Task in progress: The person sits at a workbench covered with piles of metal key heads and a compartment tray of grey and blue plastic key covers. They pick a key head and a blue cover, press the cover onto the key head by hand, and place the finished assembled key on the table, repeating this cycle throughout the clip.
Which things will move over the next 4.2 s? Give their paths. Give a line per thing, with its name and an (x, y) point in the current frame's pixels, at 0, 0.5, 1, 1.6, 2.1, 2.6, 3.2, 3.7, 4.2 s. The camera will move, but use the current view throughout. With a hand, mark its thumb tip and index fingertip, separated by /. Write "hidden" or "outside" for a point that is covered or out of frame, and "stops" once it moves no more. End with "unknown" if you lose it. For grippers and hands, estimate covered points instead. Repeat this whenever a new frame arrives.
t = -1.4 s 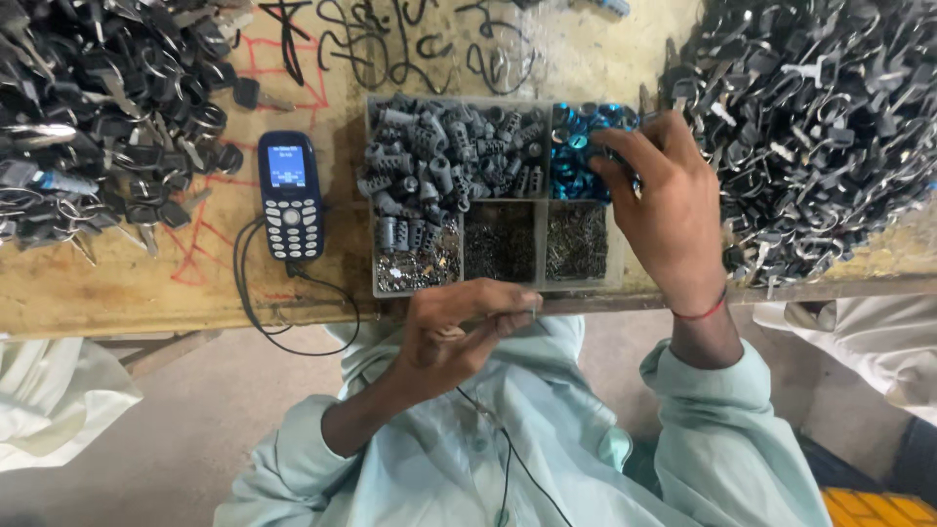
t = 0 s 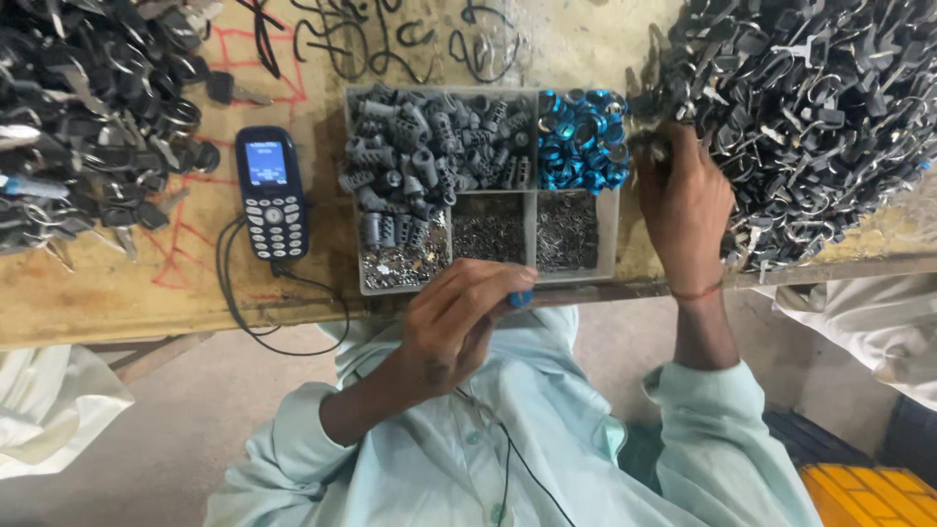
grey lock cylinder: hidden hidden (532, 306) (531, 339) (531, 322) (655, 176) stops
blue lock cap: (520, 297) (510, 301) (528, 320) (549, 341) (546, 322) (654, 189) stops
pair of black-headed keys on a ring: hidden (668, 193) (579, 294) (564, 341) (567, 323) (656, 215) stops
tiny metal lock shutter: hidden hidden hidden hidden hidden hidden (442, 287) (462, 277) (468, 284)
left hand: (512, 298)/(521, 279) (503, 298)/(517, 279) (509, 318)/(524, 285) (518, 361)/(543, 327) (534, 335)/(520, 279) (428, 291)/(430, 263) (440, 290)/(428, 281) (459, 284)/(452, 269) (463, 285)/(464, 270)
right hand: (645, 150)/(668, 139) (647, 188)/(664, 182) (574, 292)/(561, 253) (575, 334)/(557, 286) (539, 390)/(563, 263) (579, 242)/(581, 217) (492, 260)/(495, 244) stops

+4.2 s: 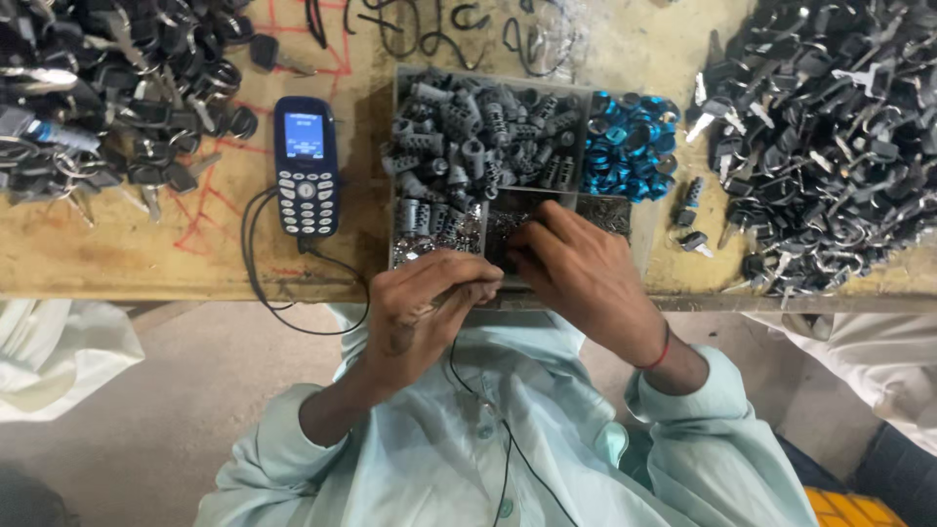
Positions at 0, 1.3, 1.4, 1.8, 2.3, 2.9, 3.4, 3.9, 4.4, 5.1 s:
tiny metal lock shutter: (496, 281) (537, 259) (539, 259) (539, 251) (545, 272) (515, 259) (511, 246) (513, 228) (512, 249) (517, 272)
left hand: (491, 281)/(495, 266) (523, 270)/(532, 246) (526, 274)/(534, 251) (524, 265)/(533, 246) (532, 279)/(545, 260) (515, 263)/(517, 251) (505, 252)/(509, 241) (509, 232)/(514, 222) (503, 251)/(507, 242) (505, 276)/(509, 267)
right hand: (518, 262)/(524, 246) (546, 262)/(541, 263) (550, 263)/(544, 262) (560, 254)/(556, 255) (551, 268)/(544, 265) (565, 298)/(563, 289) (476, 320)/(478, 295) (478, 311)/(489, 299) (492, 320)/(487, 298) (566, 262)/(570, 251)

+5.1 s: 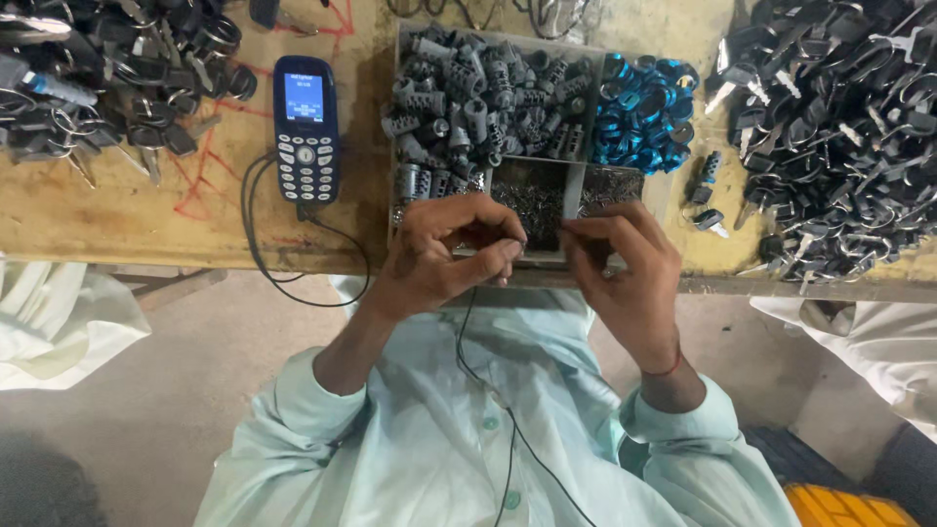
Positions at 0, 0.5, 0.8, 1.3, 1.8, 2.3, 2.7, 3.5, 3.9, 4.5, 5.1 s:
grey lock cylinder: hidden hidden hidden hidden hidden hidden hidden (569, 246) (558, 252) (557, 260) (552, 253)
tiny metal lock shutter: (521, 246) (516, 245) (524, 253) (549, 275) (562, 277) (555, 274) (554, 286) (547, 253) (549, 260) hidden hidden
left hand: (509, 249)/(514, 240) (504, 246)/(513, 235) (514, 253)/(522, 244) (538, 272)/(543, 262) (546, 273)/(554, 268) (542, 276)/(548, 270) (541, 289)/(545, 272) (535, 257)/(540, 258) (546, 263)/(537, 264) (546, 259)/(538, 256) (540, 258)/(551, 242)
right hand: (573, 237)/(577, 225) (598, 237)/(605, 224) (610, 224)/(615, 218) (562, 293)/(575, 280) (571, 290)/(577, 278) (567, 272)/(569, 268) (559, 290)/(574, 265) (573, 256)/(563, 221) (581, 255)/(568, 235) (589, 272)/(569, 248) (645, 137)/(663, 109)

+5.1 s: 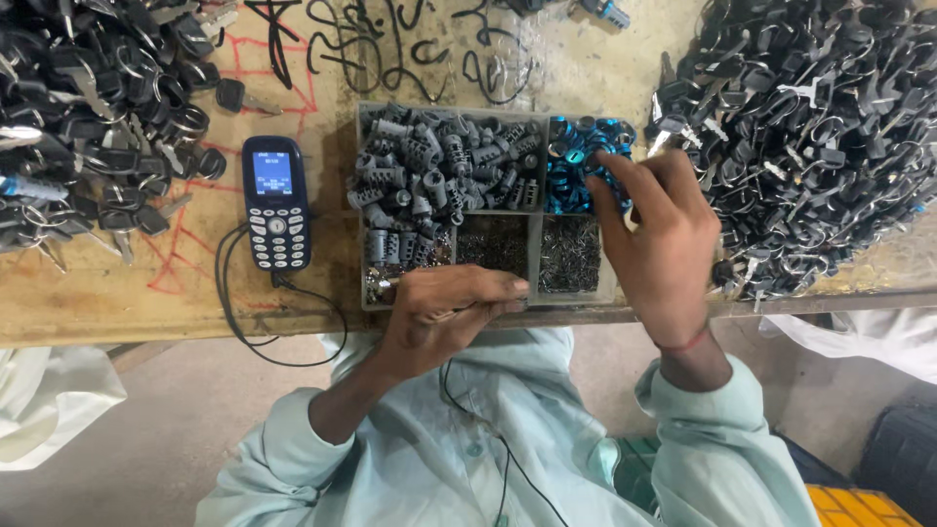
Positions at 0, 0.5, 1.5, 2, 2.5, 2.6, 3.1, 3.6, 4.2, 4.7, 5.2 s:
grey lock cylinder: (657, 204) (657, 204) (657, 204) (657, 204) (551, 259) hidden hidden hidden hidden hidden hidden
blue lock cap: (655, 218) (655, 218) (655, 218) (655, 218) (558, 267) hidden hidden hidden hidden hidden hidden
pair of black-headed keys on a ring: (657, 242) (657, 242) (657, 242) (666, 247) (575, 296) (578, 298) (612, 342) hidden hidden hidden hidden
grey lock cylinder: (520, 299) (527, 294) (530, 338) (536, 319) (531, 323) (531, 327) (593, 368) hidden hidden hidden hidden
blue lock cap: (594, 164) (581, 278) (542, 338) (545, 321) (540, 319) (541, 323) (594, 355) hidden hidden hidden hidden
tiny metal lock shutter: hidden hidden hidden hidden hidden hidden hidden hidden (487, 291) (518, 279) (522, 294)
left hand: (509, 303)/(517, 289) (501, 320)/(526, 300) (528, 351)/(543, 317) (535, 333)/(549, 303) (513, 330)/(529, 299) (527, 331)/(538, 302) (515, 361)/(508, 352) (424, 298)/(425, 286) (476, 300)/(478, 286) (504, 287)/(510, 269) (509, 298)/(520, 284)
right hand: (594, 186)/(606, 163) (593, 278)/(583, 260) (537, 342)/(549, 311) (664, 265)/(678, 246) (562, 315)/(618, 303) (564, 316)/(619, 302) (570, 349)/(579, 286) (519, 278)/(521, 264) (505, 292)/(504, 276) (530, 282)/(516, 276) (531, 293)/(517, 298)

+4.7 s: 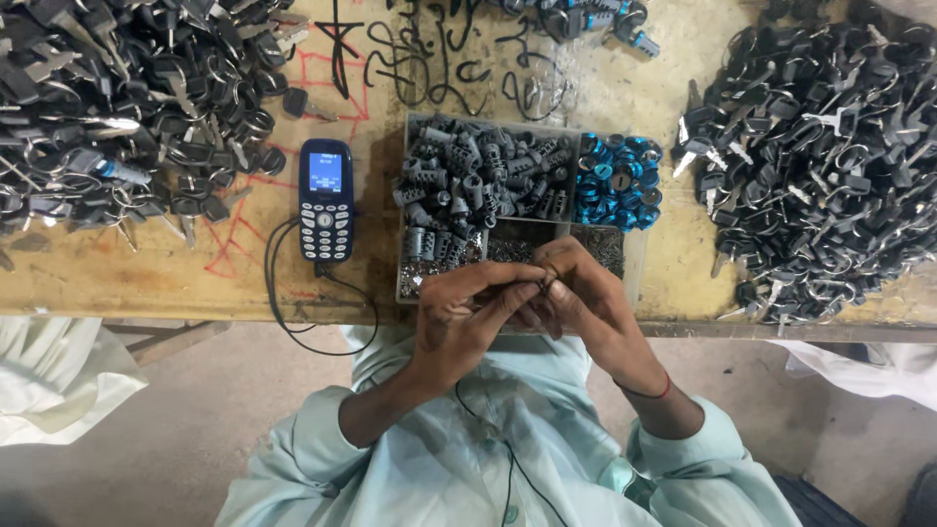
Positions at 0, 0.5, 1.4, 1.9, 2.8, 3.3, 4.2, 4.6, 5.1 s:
tiny metal lock shutter: (543, 284) (547, 298) (539, 293) (535, 299) (532, 313) (540, 320) (542, 317) (547, 312) (552, 314)
left hand: (530, 290)/(537, 273) (535, 300)/(545, 287) (518, 313)/(532, 291) (519, 325)/(530, 298) (522, 317)/(527, 306) (532, 324)/(536, 315) (536, 321)/(539, 314) (539, 315)/(540, 306) (539, 312)/(546, 304)
right hand: (555, 287)/(542, 282) (555, 297)/(542, 302) (544, 300)/(547, 282) (541, 307)/(548, 285) (557, 317)/(563, 295) (591, 291)/(603, 276) (595, 285)/(600, 272) (587, 289)/(591, 276) (563, 319)/(571, 305)

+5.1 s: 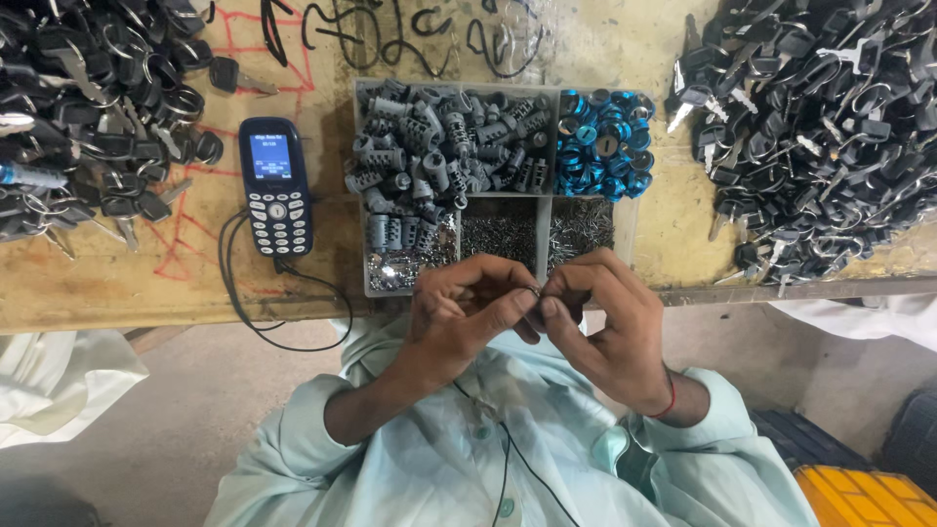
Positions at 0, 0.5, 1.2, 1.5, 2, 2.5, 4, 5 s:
grey lock cylinder: hidden hidden (535, 135) (551, 177) (542, 289) (529, 272) (542, 294) (532, 286)
tiny metal lock shutter: (537, 296) (524, 313) (524, 297) (524, 303) (531, 298) hidden hidden hidden
left hand: (522, 295)/(531, 285) (518, 315)/(521, 300) (513, 300)/(519, 294) (513, 306)/(520, 300) (528, 301)/(523, 300) (529, 295)/(521, 275) (528, 319)/(527, 314) (532, 295)/(547, 269)
right hand: (549, 299)/(557, 284) (535, 314)/(539, 306) (538, 143)/(531, 111) (544, 195)/(555, 166) (561, 281)/(535, 263) (556, 290)/(539, 258) (570, 296)/(567, 280) (781, 186)/(787, 183)

